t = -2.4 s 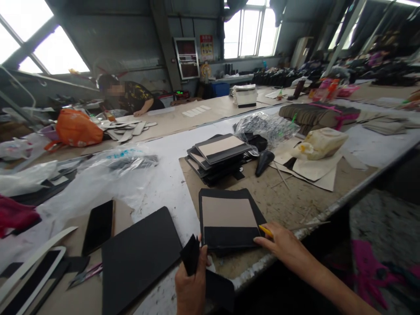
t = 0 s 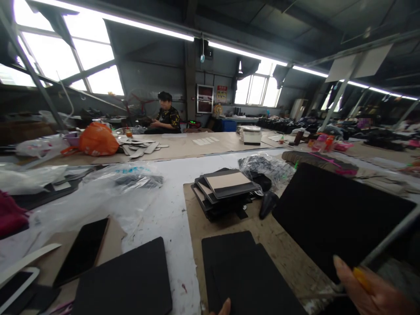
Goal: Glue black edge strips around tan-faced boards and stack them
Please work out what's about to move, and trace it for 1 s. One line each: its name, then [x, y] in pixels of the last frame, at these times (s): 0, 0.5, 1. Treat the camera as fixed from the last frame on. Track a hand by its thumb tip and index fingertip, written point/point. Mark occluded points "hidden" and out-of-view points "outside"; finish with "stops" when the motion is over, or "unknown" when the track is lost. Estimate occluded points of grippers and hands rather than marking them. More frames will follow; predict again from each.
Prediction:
yellow-handled glue brush: hidden [237, 219] [229, 224]
black panel with tan face: hidden [235, 180] [224, 183]

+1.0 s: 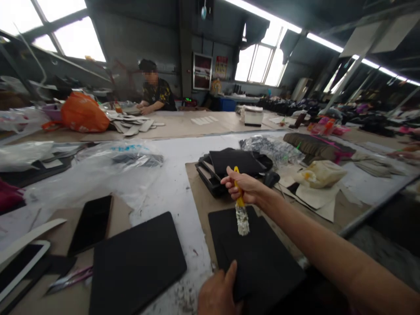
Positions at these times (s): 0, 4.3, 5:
yellow-handled glue brush: [240, 202] [313, 215] [246, 225]
bunch of black edge strips: hidden [232, 280] [239, 310]
left hand: [231, 305]/[234, 265] [220, 287]/[223, 262] [216, 302]/[229, 277]
right hand: [228, 171]/[225, 183] [322, 208]/[321, 210] [247, 215]/[246, 220]

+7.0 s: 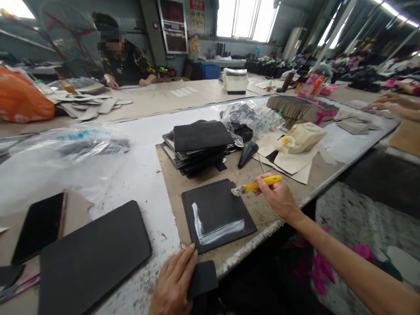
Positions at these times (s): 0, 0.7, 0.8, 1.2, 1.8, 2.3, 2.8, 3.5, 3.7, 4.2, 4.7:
yellow-handled glue brush: [256, 186] [270, 217] [275, 219] [277, 218] [240, 228] [226, 234] [271, 220] [267, 224] [282, 222] [273, 201] [217, 200]
right hand: [257, 180]/[257, 183] [269, 206]/[268, 213] [274, 210]/[273, 215] [276, 208]/[275, 214] [242, 216]/[242, 220] [229, 220]/[230, 224] [272, 210]/[273, 214] [269, 212]/[275, 216] [284, 212]/[288, 214] [272, 192]/[277, 195] [218, 189]/[221, 194]

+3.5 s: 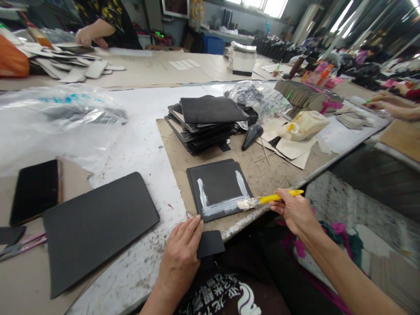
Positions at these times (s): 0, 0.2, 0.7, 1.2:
yellow-handled glue brush: [270, 199] [283, 197] [279, 178] [229, 172]
right hand: [273, 188]/[278, 192] [287, 189]/[290, 191] [280, 169]/[284, 173] [232, 160]/[233, 167]

